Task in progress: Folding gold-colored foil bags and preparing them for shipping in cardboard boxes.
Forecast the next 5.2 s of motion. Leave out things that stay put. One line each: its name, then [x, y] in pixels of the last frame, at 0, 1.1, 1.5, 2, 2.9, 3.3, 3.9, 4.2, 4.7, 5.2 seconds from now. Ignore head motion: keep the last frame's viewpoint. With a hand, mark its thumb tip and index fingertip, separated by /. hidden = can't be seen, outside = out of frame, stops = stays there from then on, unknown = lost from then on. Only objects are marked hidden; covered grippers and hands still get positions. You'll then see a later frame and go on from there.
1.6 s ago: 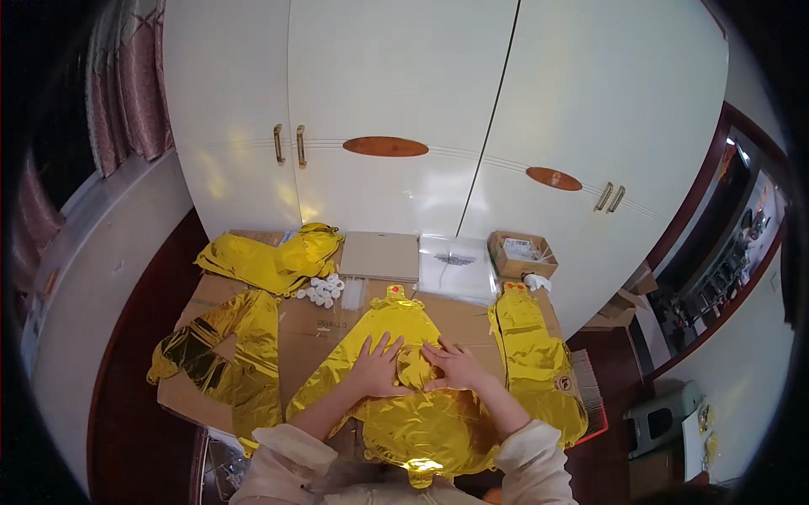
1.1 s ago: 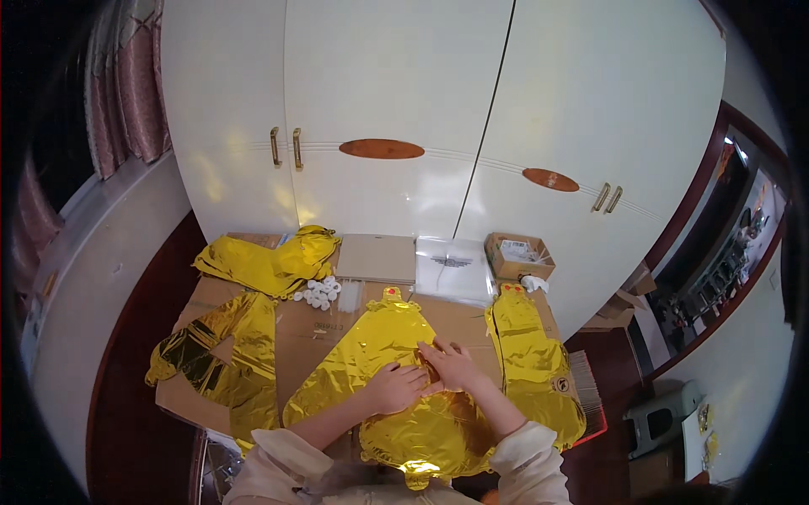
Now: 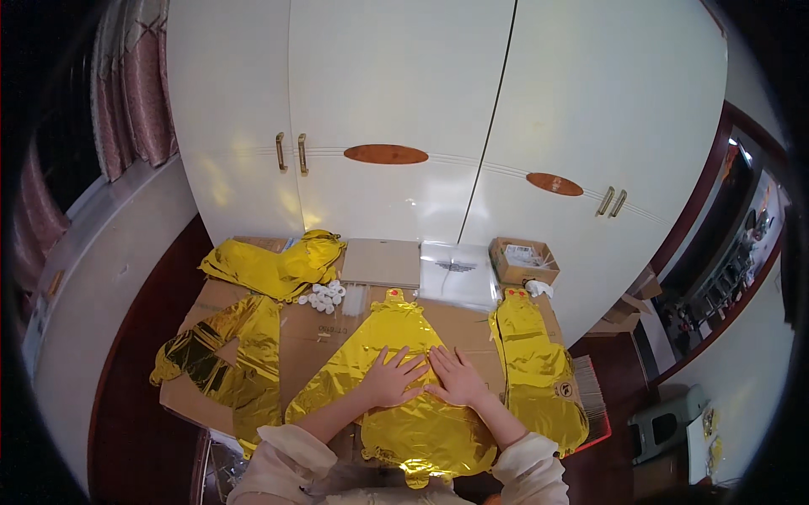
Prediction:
left hand: [421, 392]/[427, 365] [420, 403]/[432, 373] [419, 409]/[432, 374] [420, 410]/[431, 370] unknown
right hand: [426, 387]/[433, 352] [474, 456]/[483, 438] [445, 417]/[439, 395] [446, 411]/[431, 398] [479, 469]/[476, 478] [481, 471]/[478, 476] [473, 471]/[487, 461] [443, 473]/[447, 466] [437, 463]/[474, 443] [412, 462]/[422, 439]

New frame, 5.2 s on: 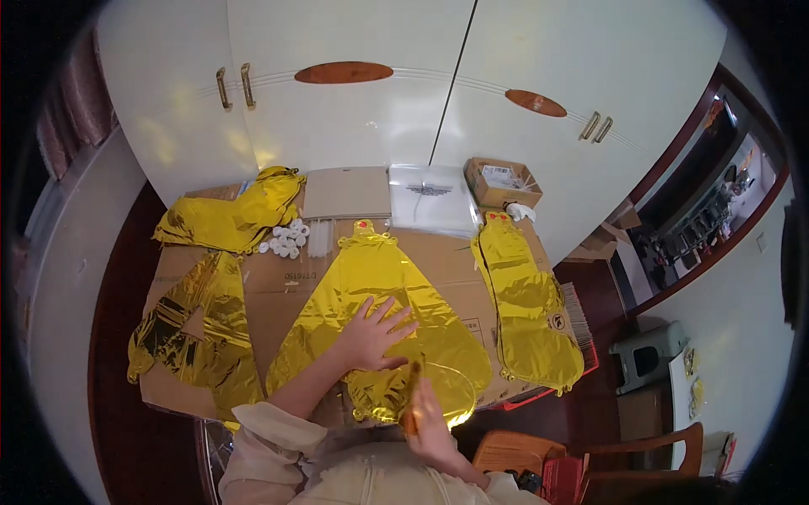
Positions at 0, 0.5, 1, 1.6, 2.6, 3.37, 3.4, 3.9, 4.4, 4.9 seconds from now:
right hand: [407, 416]/[413, 388] [393, 424]/[386, 395] [389, 430]/[381, 398] [418, 395]/[416, 371] [422, 419]/[418, 384] [432, 426]/[426, 421] [432, 427]/[426, 421] [419, 405]/[416, 383] [449, 400]/[468, 378] [447, 428]/[451, 428]

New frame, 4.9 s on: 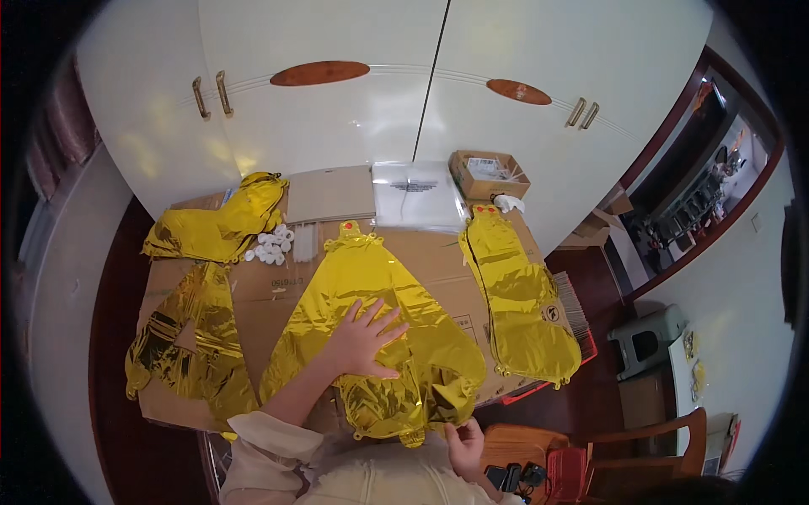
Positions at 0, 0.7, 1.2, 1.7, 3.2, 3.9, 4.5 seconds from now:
right hand: [444, 426]/[448, 426] [417, 424]/[413, 410] [415, 400]/[413, 379] [415, 403]/[413, 378] [431, 428]/[422, 421] [415, 380]/[409, 366] [422, 362]/[417, 333]

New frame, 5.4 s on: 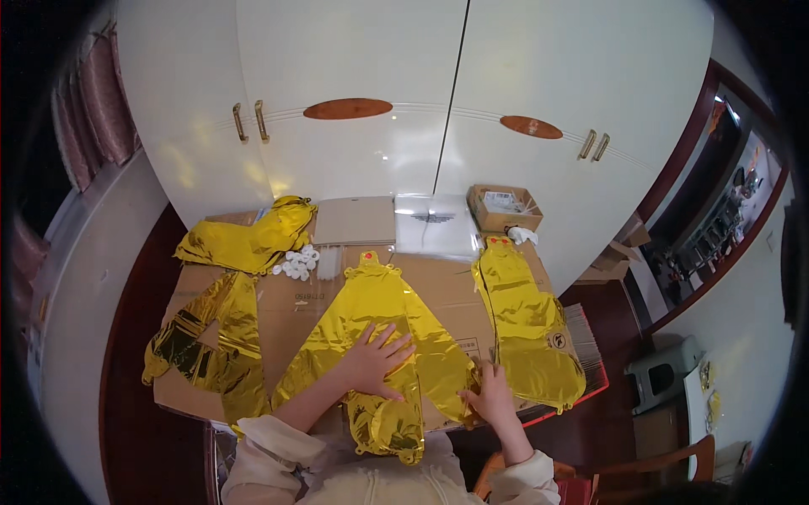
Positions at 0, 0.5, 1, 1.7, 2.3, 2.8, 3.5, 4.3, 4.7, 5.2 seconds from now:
left hand: [400, 400]/[411, 347] [400, 403]/[411, 348] [379, 359]/[384, 330] [384, 369]/[387, 330] [382, 371]/[387, 333] [383, 369]/[388, 333] [415, 389]/[419, 363] [412, 351]/[411, 304] [406, 340]/[408, 300] [402, 354]/[405, 318]
right hand: [462, 393]/[480, 360] [465, 381]/[478, 356] [383, 402]/[381, 380] [410, 408]/[412, 378] [411, 410]/[414, 381] [410, 410]/[413, 384] stops

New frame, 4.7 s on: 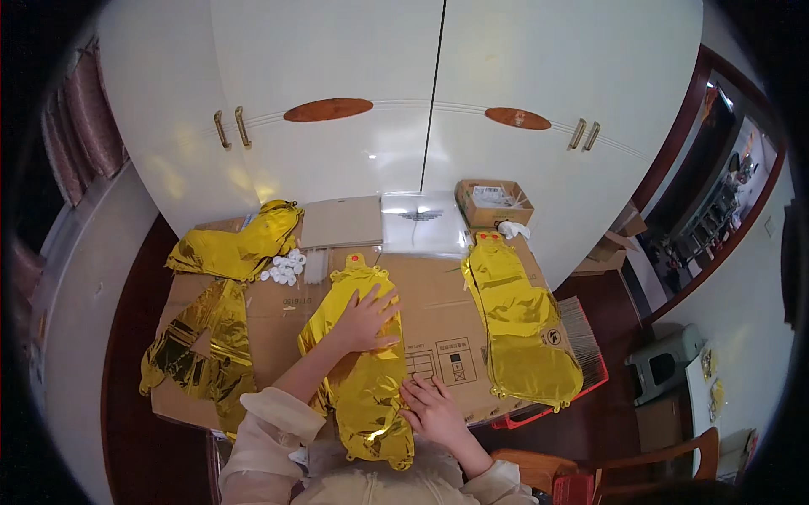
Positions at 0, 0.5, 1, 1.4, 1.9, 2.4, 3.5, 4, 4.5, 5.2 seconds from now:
left hand: [396, 341]/[397, 300] [392, 355]/[394, 319] [397, 346]/[393, 310] [389, 355]/[390, 293] unknown
right hand: [403, 412]/[404, 390] [403, 412]/[404, 390] [404, 412]/[404, 391] [405, 414]/[403, 395] [417, 328]/[397, 319] [427, 372]/[406, 372] [443, 401]/[413, 402] [441, 404]/[414, 402] [435, 401]/[412, 398] [348, 371]/[337, 353]

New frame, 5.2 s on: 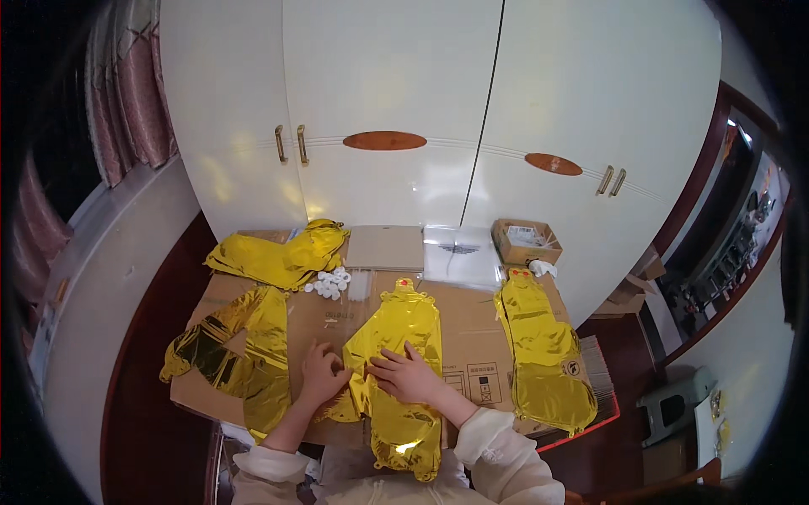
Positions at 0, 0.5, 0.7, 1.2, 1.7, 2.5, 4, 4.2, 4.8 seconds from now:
gold foil balloon stack: [397, 374] [406, 377] [407, 378] [409, 379] [407, 382] [412, 381] stops
left hand: [351, 373]/[337, 360] [374, 366]/[356, 340] [371, 374]/[360, 360] [358, 372]/[345, 363] [347, 379]/[335, 373] [353, 381]/[350, 383] [412, 414]/[399, 413] [429, 417]/[415, 416] [393, 366]/[396, 339]
right hand: [381, 385]/[372, 367] [388, 388]/[379, 369] [390, 388]/[381, 368] [396, 386]/[388, 367] [401, 386]/[392, 370] [402, 396]/[393, 377] [405, 377]/[405, 364] [409, 386]/[415, 373] [419, 391]/[411, 376]

